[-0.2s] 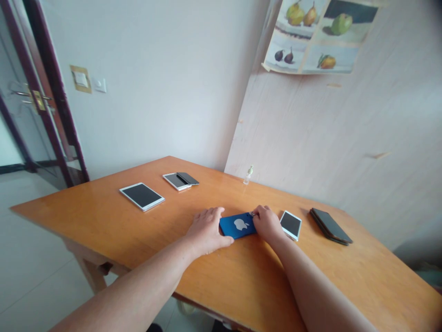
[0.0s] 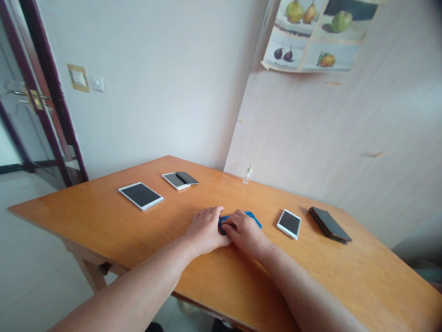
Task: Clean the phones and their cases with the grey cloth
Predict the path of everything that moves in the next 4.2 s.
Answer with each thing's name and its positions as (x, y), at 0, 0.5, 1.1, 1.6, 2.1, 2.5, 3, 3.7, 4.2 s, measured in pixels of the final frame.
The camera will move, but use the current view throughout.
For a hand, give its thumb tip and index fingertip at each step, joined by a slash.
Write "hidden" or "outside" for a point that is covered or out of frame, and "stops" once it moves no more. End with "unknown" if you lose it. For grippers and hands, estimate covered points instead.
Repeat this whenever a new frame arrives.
blue phone case: (243, 216) (248, 219) (234, 225) (236, 224) (236, 223) (233, 218) (230, 221) (236, 224) (236, 224)
grey cloth: (224, 228) (223, 230) (239, 220) (247, 225) (245, 223) (227, 230) (231, 225) (247, 214) (248, 212)
right hand: (230, 225)/(229, 227) (229, 223)/(221, 223) (244, 223)/(241, 224) (252, 228)/(251, 230) (247, 226)/(248, 229) (236, 230)/(232, 233) (236, 225)/(235, 227) (247, 214)/(244, 215) (249, 214)/(242, 214)

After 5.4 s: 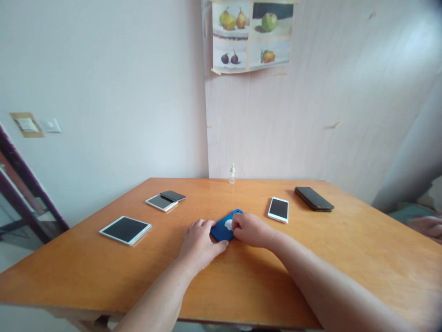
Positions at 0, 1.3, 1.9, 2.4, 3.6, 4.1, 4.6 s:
blue phone case: (227, 226) (216, 216) (226, 223) (226, 224) (220, 226) (217, 226) (229, 234)
white smartphone: (278, 209) (275, 209) (272, 205) (251, 202) (224, 221) (223, 222) (225, 226)
left hand: (225, 242)/(217, 226) (202, 217)/(204, 218) (220, 228)/(218, 227) (225, 238)/(223, 230) (229, 242)/(222, 243) (226, 244)/(223, 249) (219, 239)/(218, 233)
right hand: (240, 229)/(237, 230) (267, 200)/(275, 197) (266, 207)/(273, 193) (257, 194)/(246, 197) (224, 227)/(224, 227) (222, 228)/(224, 226) (234, 220)/(235, 225)

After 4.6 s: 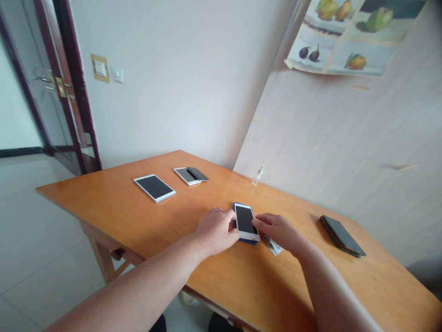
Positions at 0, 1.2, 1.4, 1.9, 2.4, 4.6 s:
blue phone case: (246, 231) (247, 229) (246, 228) (247, 223) (254, 226) (253, 211)
grey cloth: (273, 245) (273, 245) (276, 243) (281, 233) (281, 227) hidden
white smartphone: (245, 221) (247, 220) (246, 219) (247, 217) (252, 220) (252, 209)
left hand: (234, 230)/(235, 224) (244, 238)/(243, 225) (239, 234)/(241, 222) (257, 235)/(239, 209) (250, 235)/(247, 215) (260, 198)/(257, 195)
right hand: (254, 219)/(252, 224) (268, 222)/(272, 226) (269, 237)/(271, 234) (273, 227)/(273, 225) (273, 216)/(271, 217) (272, 202)/(264, 203)

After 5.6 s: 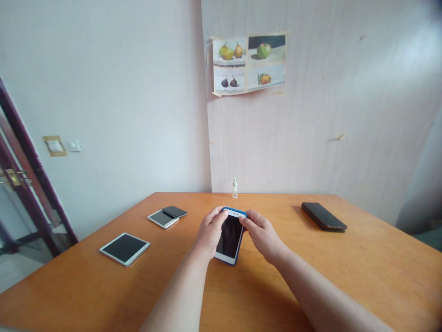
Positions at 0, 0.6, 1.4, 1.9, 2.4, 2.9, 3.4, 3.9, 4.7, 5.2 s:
blue phone case: (231, 234) (230, 236) (231, 235) (233, 235) (235, 237) (222, 218) (237, 218) (234, 208) (232, 232) (233, 235)
white smartphone: (230, 236) (229, 236) (230, 235) (231, 237) (235, 239) (222, 218) (237, 217) (234, 206) (232, 232) (232, 235)
left hand: (230, 212)/(231, 212) (227, 211)/(229, 210) (227, 211)/(227, 206) (230, 212)/(230, 208) (230, 213)/(229, 209) (204, 207)/(203, 204) (225, 216)/(221, 216) (225, 214)/(220, 210) (231, 212)/(233, 206) (232, 212)/(232, 208)
right hand: (241, 217)/(241, 224) (238, 220)/(237, 222) (238, 219)/(236, 220) (242, 215)/(240, 221) (242, 213)/(240, 219) (235, 228)/(237, 230) (253, 211)/(254, 215) (250, 207)/(250, 213) (244, 215)/(248, 224) (243, 217)/(242, 220)

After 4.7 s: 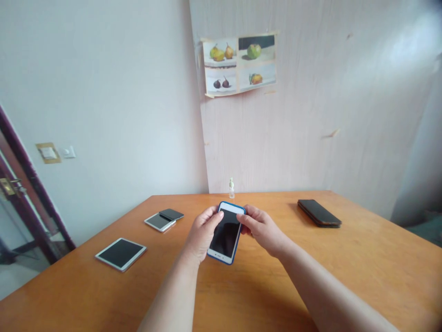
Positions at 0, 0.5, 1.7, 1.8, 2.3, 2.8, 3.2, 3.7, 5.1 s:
blue phone case: (226, 233) (226, 236) (240, 211) (237, 211) (232, 222) (247, 218) (312, 202) (316, 208) (319, 212)
white smartphone: (226, 232) (226, 236) (240, 208) (237, 208) (233, 219) (248, 215) (312, 199) (318, 205) (319, 209)
left hand: (224, 213)/(227, 207) (226, 213)/(226, 209) (223, 211)/(226, 218) (224, 214)/(225, 217) (222, 217)/(220, 222) (222, 215)/(223, 222) (227, 223)/(227, 226) (228, 224)/(227, 228) (229, 226)/(227, 228)
right hand: (238, 216)/(242, 224) (237, 217)/(236, 220) (257, 207)/(257, 210) (254, 210)/(255, 211) (241, 234)/(244, 207) (253, 225)/(259, 206) (311, 205)/(330, 197) (313, 209)/(332, 203) (267, 221)/(267, 226)

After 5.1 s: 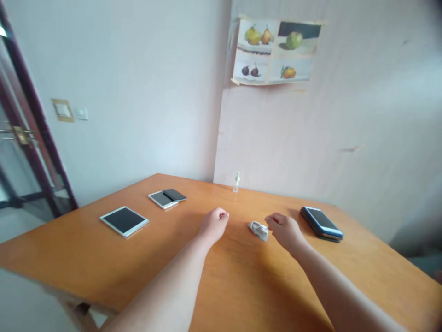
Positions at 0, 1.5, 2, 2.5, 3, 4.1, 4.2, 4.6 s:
grey cloth: (259, 231) (254, 228) (255, 227) (257, 226) (260, 227) (264, 225) (266, 221) (260, 231)
black phone case: (174, 195) (169, 194) (173, 194) (192, 198) (215, 206) (232, 220) (240, 229) (242, 239)
white smartphone: (162, 199) (162, 199) (162, 199) (174, 200) (193, 204) (188, 207) stops
left hand: (229, 217)/(227, 218) (188, 208)/(182, 195) (188, 204)/(185, 201) (196, 208)/(198, 204) (212, 220)/(215, 216) (228, 231)/(225, 217) (233, 242)/(232, 223) (235, 254)/(227, 228)
right hand: (268, 220)/(266, 224) (254, 229)/(255, 234) (256, 228)/(255, 233) (256, 228)/(256, 232) (256, 227)/(255, 230) (259, 224)/(257, 227) (260, 221)/(258, 226) (257, 230)/(253, 228)

